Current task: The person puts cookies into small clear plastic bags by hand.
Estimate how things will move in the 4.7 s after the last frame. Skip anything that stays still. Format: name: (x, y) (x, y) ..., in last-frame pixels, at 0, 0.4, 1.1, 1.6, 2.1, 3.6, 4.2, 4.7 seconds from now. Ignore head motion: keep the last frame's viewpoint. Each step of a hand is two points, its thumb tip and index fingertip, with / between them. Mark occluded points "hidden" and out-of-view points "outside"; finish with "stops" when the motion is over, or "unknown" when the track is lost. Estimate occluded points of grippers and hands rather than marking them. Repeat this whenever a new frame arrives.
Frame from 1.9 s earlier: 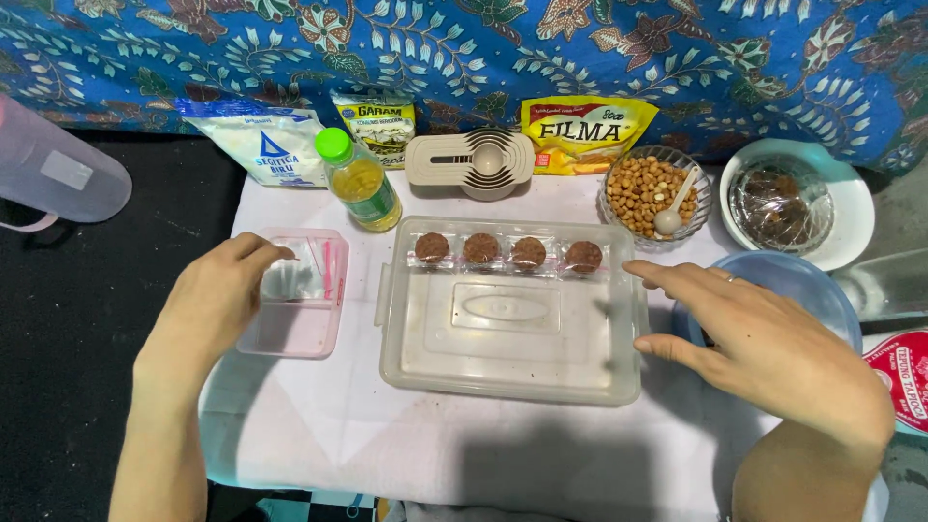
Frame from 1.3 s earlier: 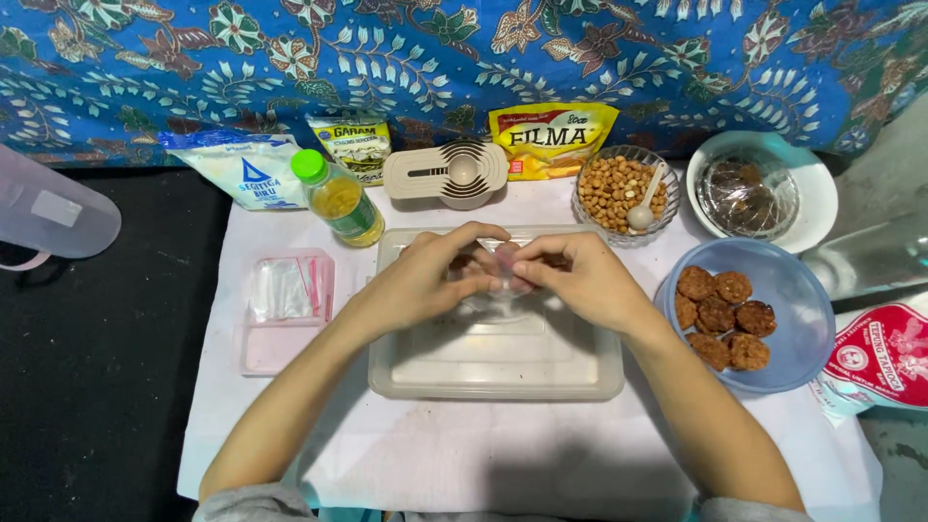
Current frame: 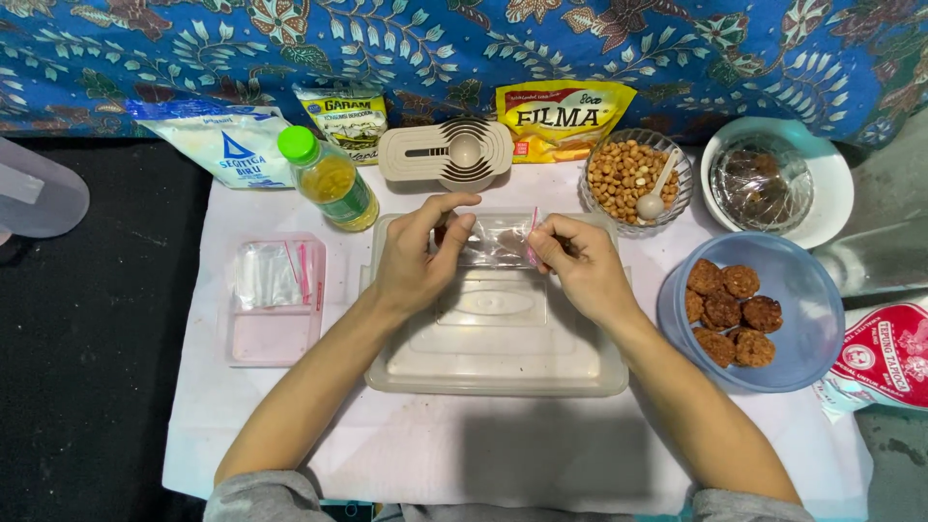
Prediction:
small clear plastic bag with pink strip: (497, 241) (502, 246) (501, 258) stops
left hand: (468, 218)/(478, 202) (485, 234)/(476, 229) (508, 268)/(502, 268) (506, 263)/(496, 265) (505, 265)/(491, 269) (502, 269)/(485, 277) stops
right hand: (527, 230)/(525, 251) (508, 245)/(531, 277) (493, 275)/(527, 290) (496, 271)/(519, 287) (500, 269)/(517, 274) (503, 268)/(513, 277) stops

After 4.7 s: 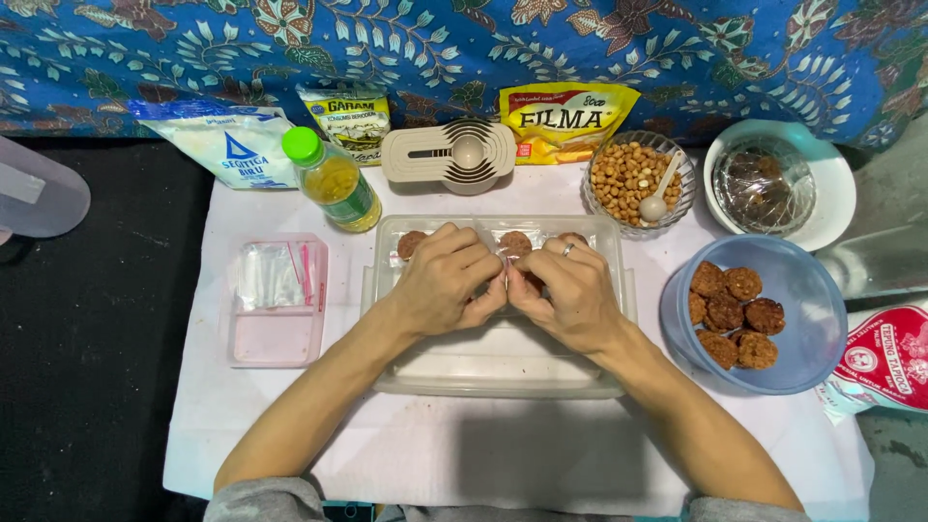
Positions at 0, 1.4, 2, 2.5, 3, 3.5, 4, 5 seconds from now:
small clear plastic bag with pink strip: (506, 261) (499, 246) (499, 251) (499, 261) (500, 256) (497, 260) (495, 262) (483, 254)
left hand: (505, 270)/(487, 285) (509, 273)/(491, 278) (500, 268)/(481, 283) (505, 266)/(503, 246) (507, 273)/(521, 231) (519, 278)/(514, 221) (517, 274)/(514, 236) (477, 230)/(487, 228)
right hand: (509, 266)/(519, 278) (512, 266)/(520, 276) (507, 268)/(521, 282) (519, 269)/(532, 285) (521, 259)/(526, 263) (521, 256)/(506, 254) (515, 261)/(499, 245) (519, 270)/(496, 275)

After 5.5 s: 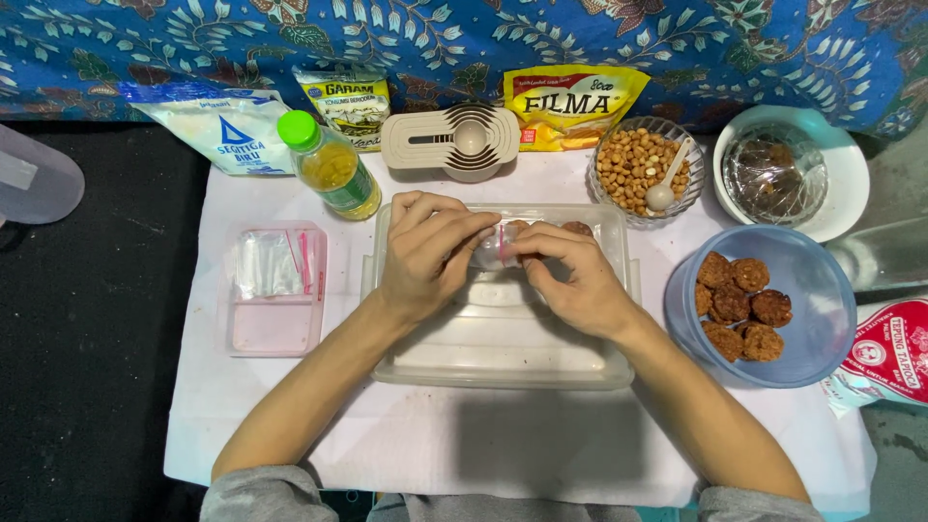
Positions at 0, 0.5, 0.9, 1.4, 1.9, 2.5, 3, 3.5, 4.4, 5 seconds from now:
left hand: (491, 225)/(498, 219) (498, 231)/(506, 223) (496, 232)/(508, 222) (497, 230)/(508, 222) (492, 232)/(507, 231) (487, 232)/(508, 234) (493, 239)/(511, 232) (495, 231)/(510, 220) (532, 277)/(514, 205) (522, 267)/(509, 215)
right hand: (522, 258)/(498, 258) (522, 253)/(502, 239) (532, 251)/(509, 228) (535, 257)/(509, 229) (534, 256)/(501, 237) (529, 258)/(500, 237) (534, 256)/(504, 240) (531, 258)/(499, 241) (536, 235)/(504, 257) (537, 236)/(501, 240)

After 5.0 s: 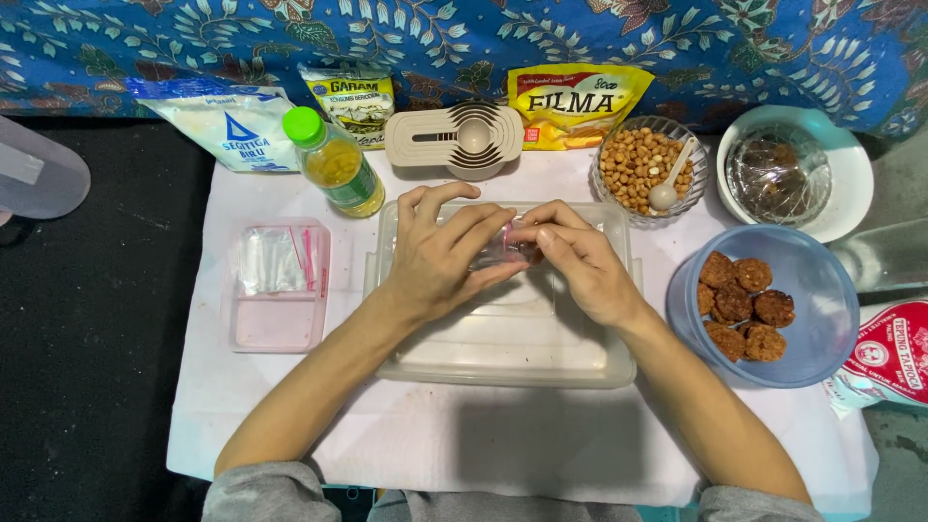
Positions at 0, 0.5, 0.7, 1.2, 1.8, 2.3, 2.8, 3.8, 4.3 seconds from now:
small clear plastic bag with pink strip: (500, 245) (502, 247) (503, 248) (504, 248) (493, 239) (495, 240) (508, 249) (508, 261) (510, 264)
left hand: (524, 265)/(512, 213) (524, 264)/(514, 219) (525, 265)/(515, 219) (523, 263)/(514, 217) (517, 256)/(504, 207) (519, 260)/(502, 208) (533, 286)/(518, 220) (506, 249)/(510, 247) (507, 253)/(506, 258)
right hand: (539, 234)/(504, 238) (552, 237)/(507, 227) (555, 236)/(508, 224) (553, 239)/(504, 226) (541, 242)/(504, 247) (540, 236)/(510, 251) (546, 231)/(510, 226) (519, 241)/(515, 244) (519, 243)/(515, 246)

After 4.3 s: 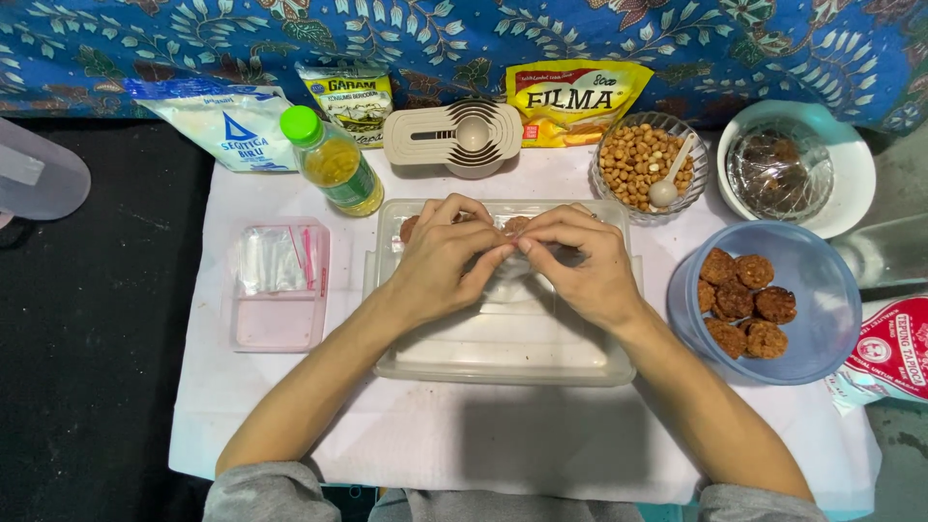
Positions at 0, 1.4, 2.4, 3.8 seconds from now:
small clear plastic bag with pink strip: (510, 261) (527, 239) (537, 228) (518, 228)
left hand: (507, 250)/(507, 255) (509, 248)/(506, 244) (502, 233)/(504, 220) (476, 209)/(487, 231)
right hand: (519, 240)/(515, 243) (556, 211)/(547, 220) (590, 194)/(576, 205) (553, 217)/(551, 209)

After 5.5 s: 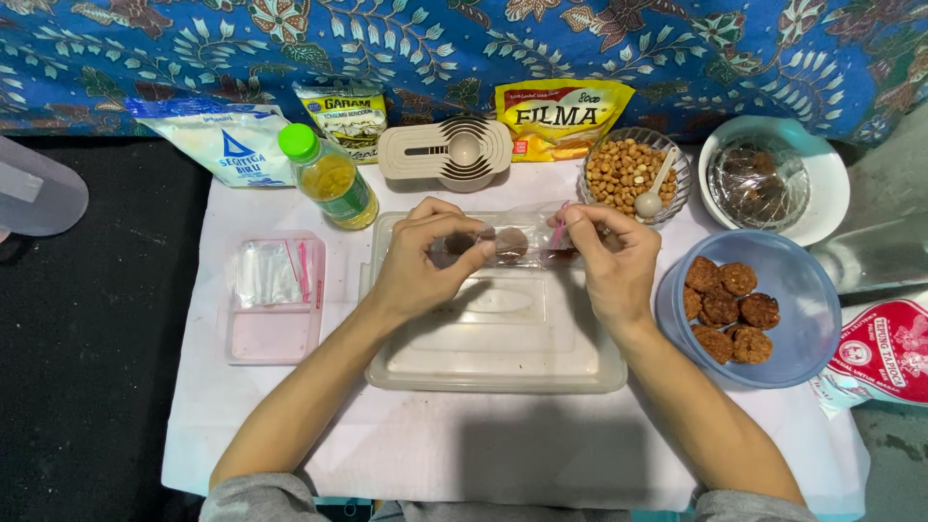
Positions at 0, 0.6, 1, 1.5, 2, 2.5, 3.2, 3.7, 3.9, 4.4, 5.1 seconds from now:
small clear plastic bag with pink strip: (523, 239) (521, 238) (515, 237) (506, 235) (502, 223) (491, 218) (489, 219) (481, 210) (479, 209) (481, 206) (481, 200)
left hand: (491, 248)/(485, 236) (479, 231)/(482, 219) (479, 222)/(481, 225) (474, 218)/(472, 236) (470, 215)/(465, 190) (453, 202)/(445, 174) (464, 207)/(472, 212) (469, 215)/(476, 220) (482, 223)/(485, 229) (484, 224)/(487, 226) (489, 229)/(491, 231)
right hand: (566, 210)/(557, 213) (569, 210)/(559, 213) (560, 213)/(551, 216) (559, 221)/(543, 218) (567, 223)/(544, 216) (552, 235)/(531, 217) (543, 242)/(522, 222) (537, 243)/(518, 220) (533, 246)/(516, 219) (523, 257)/(508, 232) (516, 267)/(502, 232)

